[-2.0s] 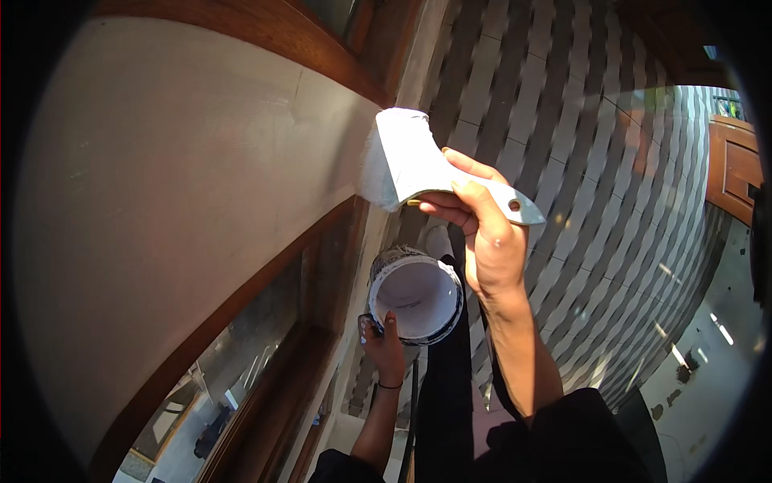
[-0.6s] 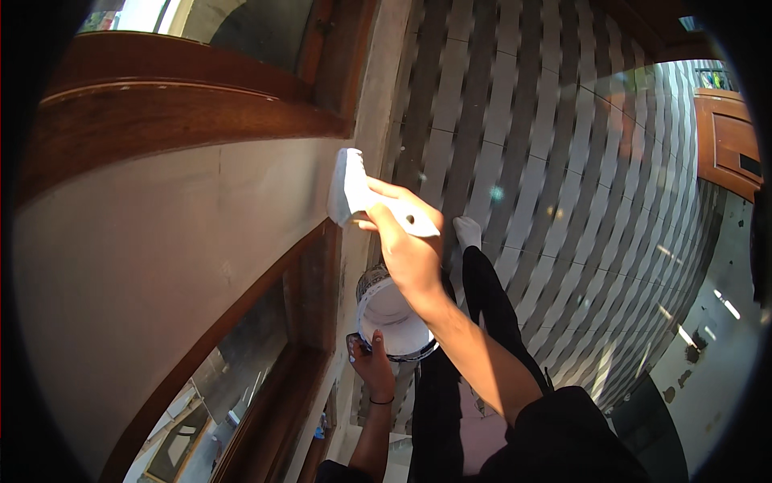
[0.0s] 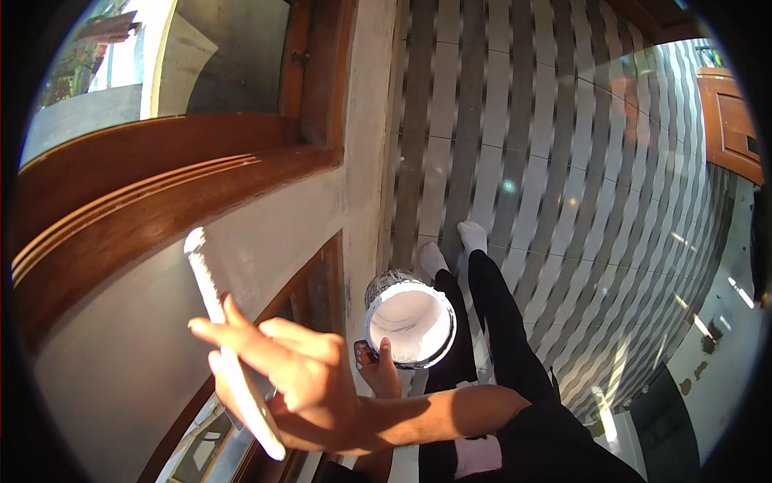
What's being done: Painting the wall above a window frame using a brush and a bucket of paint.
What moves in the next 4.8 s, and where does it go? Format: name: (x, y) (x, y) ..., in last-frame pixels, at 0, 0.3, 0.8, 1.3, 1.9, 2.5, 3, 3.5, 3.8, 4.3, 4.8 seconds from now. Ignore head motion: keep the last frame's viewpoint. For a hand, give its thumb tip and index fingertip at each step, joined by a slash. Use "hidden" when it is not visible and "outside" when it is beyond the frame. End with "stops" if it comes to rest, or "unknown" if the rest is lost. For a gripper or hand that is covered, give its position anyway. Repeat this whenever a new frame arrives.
light blue paintbrush: (224, 332) (240, 325) (331, 240) (209, 319) (279, 275) (247, 279) hidden hidden hidden hidden hidden
small paint bucket: (410, 321) (408, 321) (407, 333) (386, 347) (395, 347) (397, 349) (391, 364) (383, 397) (371, 421) (367, 432) (380, 448)
left hand: (385, 341)/(377, 338) (379, 343)/(362, 341) (389, 345)/(382, 349) (380, 361)/(374, 372) (378, 366)/(371, 372) (379, 367)/(372, 373) (374, 379)/(365, 390) (361, 407)/(350, 419) (350, 429)/(339, 442) (348, 448)/(345, 456) (370, 469)/(365, 473)
right hand: (231, 364)/(213, 312) (274, 349)/(248, 329) (344, 246)/(338, 233) (215, 342)/(207, 307) (321, 286)/(301, 264) (254, 283)/(246, 267) unknown

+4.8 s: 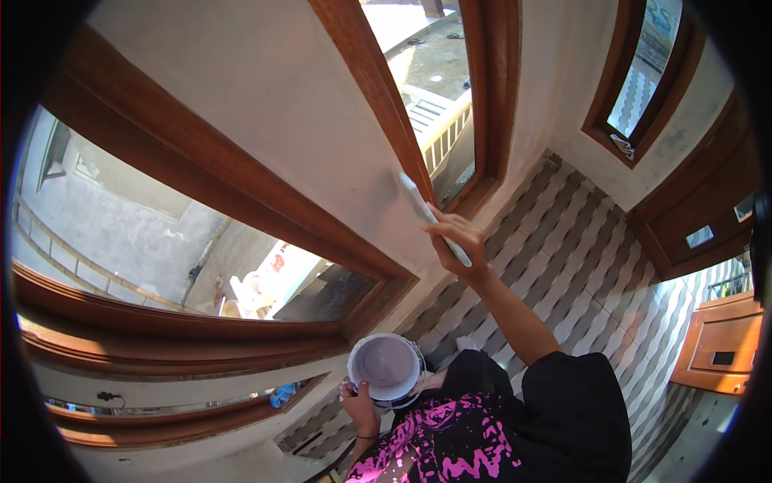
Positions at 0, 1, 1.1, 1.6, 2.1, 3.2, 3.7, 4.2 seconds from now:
light blue paintbrush: (427, 211) (411, 212) (398, 198) (425, 210) (426, 196) (361, 177) (383, 208) (349, 168)
small paint bucket: (386, 368) (367, 369) (364, 369) (365, 369) (365, 371) (369, 377) (368, 375) (368, 381)
left hand: (364, 382)/(356, 384) (348, 382)/(341, 386) (344, 383)/(336, 388) (345, 382)/(337, 389) (345, 385)/(337, 390) (351, 393)/(342, 399) stops
right hand: (436, 231)/(431, 227) (417, 220)/(411, 217) (405, 207)/(398, 203) (440, 218)/(435, 211) (446, 204)/(440, 197) (385, 186)/(371, 175) (402, 214)/(389, 206) (376, 173)/(362, 166)

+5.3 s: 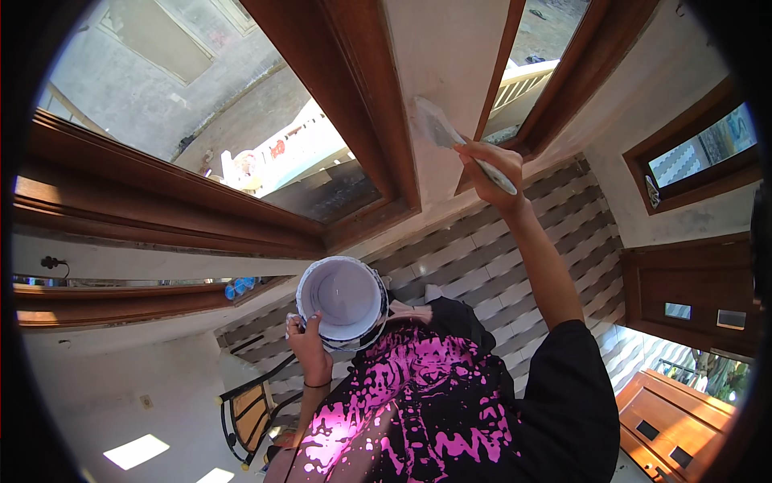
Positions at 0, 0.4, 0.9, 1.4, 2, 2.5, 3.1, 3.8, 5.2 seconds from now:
light blue paintbrush: (456, 141) (463, 172) (462, 117) (469, 176) (458, 222) (445, 201) (452, 213) (471, 181) (449, 220)
small paint bucket: (341, 301) (340, 301) (335, 304) (335, 295) (339, 258) (329, 241) (337, 241) (343, 239) (363, 275)
left hand: (316, 314)/(304, 320) (312, 313)/(300, 319) (309, 318)/(296, 324) (311, 307)/(296, 310) (312, 265)/(301, 255) (301, 240)/(297, 225) (308, 241)/(307, 221) (311, 238)/(310, 219) (341, 272)/(341, 258)
right hand: (465, 157)/(461, 146) (470, 181)/(468, 171) (473, 132)/(470, 119) (471, 187)/(471, 178) (462, 227)/(461, 222) (452, 208)/(449, 201) (457, 216)/(456, 211) (479, 196)/(476, 185) (450, 220)/(452, 217)

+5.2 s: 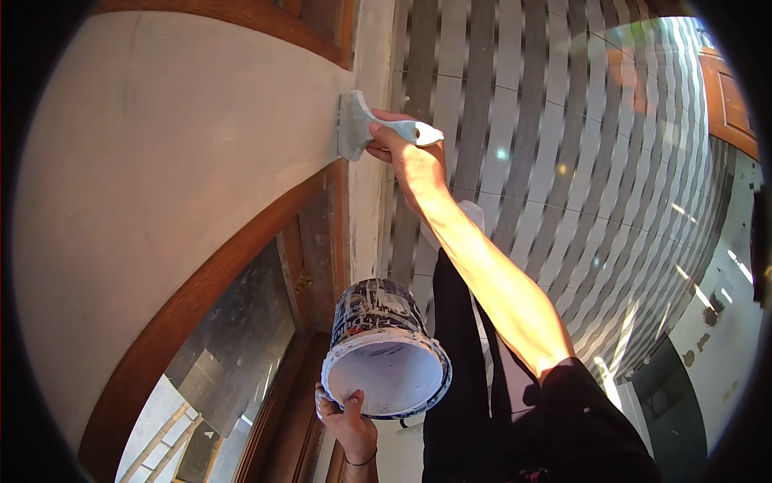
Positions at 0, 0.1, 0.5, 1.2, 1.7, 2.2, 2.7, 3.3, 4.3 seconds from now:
light blue paintbrush: (374, 127) (371, 127) (351, 147) (324, 216) (348, 213) (393, 166) (365, 136) (359, 138) (319, 188)
small paint bucket: (385, 353) (384, 352) (389, 356) (382, 363) (376, 370) (383, 373) (382, 373) (388, 366) (390, 365)
left hand: (359, 396)/(338, 380) (360, 397)/(337, 380) (364, 395)/(338, 381) (361, 403)/(339, 389) (357, 408)/(335, 398) (362, 409)/(342, 396) (362, 409)/(342, 396) (367, 401)/(347, 388) (368, 397)/(351, 390)
right hand: (375, 126)/(373, 115) (374, 127)/(370, 116) (369, 151)/(354, 126) (339, 253)/(330, 232) (351, 243)/(349, 219) (403, 167)/(400, 154) (373, 128)/(370, 118) (366, 133)/(363, 128) (335, 179)/(328, 165)

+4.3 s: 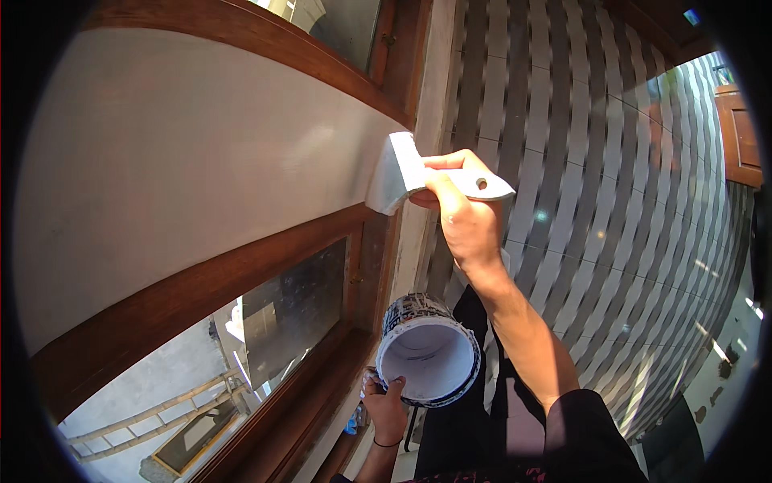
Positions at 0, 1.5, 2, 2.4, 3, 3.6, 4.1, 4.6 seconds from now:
light blue paintbrush: (422, 178) (299, 245) (350, 229) (323, 241) (384, 216) (404, 211) (406, 200) (415, 198)
right hand: (434, 172)/(428, 167) (349, 292)/(333, 264) (382, 259)/(370, 243) (366, 269)/(354, 261) (412, 237)/(406, 228) (427, 227)/(422, 218) (431, 216)/(430, 208) (436, 215)/(434, 208)

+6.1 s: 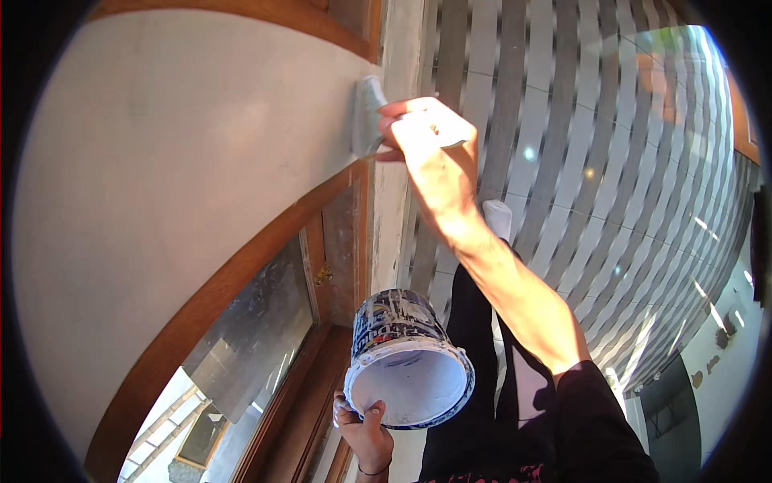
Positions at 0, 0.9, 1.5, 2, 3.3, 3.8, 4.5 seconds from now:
light blue paintbrush: (388, 123) (437, 110) (486, 181) (470, 274) (497, 198) (486, 150) (433, 103)
small paint bucket: (407, 361) (405, 362) (437, 309) (444, 264) (436, 210) (434, 202) (438, 231)
left hand: (380, 406)/(365, 399) (375, 410)/(356, 392) (409, 338)/(395, 341) (423, 293)/(407, 300) (412, 233)/(395, 243) (407, 221)/(390, 230) (413, 252)/(396, 258)
right hand: (393, 123)/(387, 114) (439, 109)/(434, 103) (542, 184)/(520, 175) (489, 280)/(477, 276) (531, 194)/(518, 182) (521, 145)/(504, 134) (459, 97)/(444, 88)

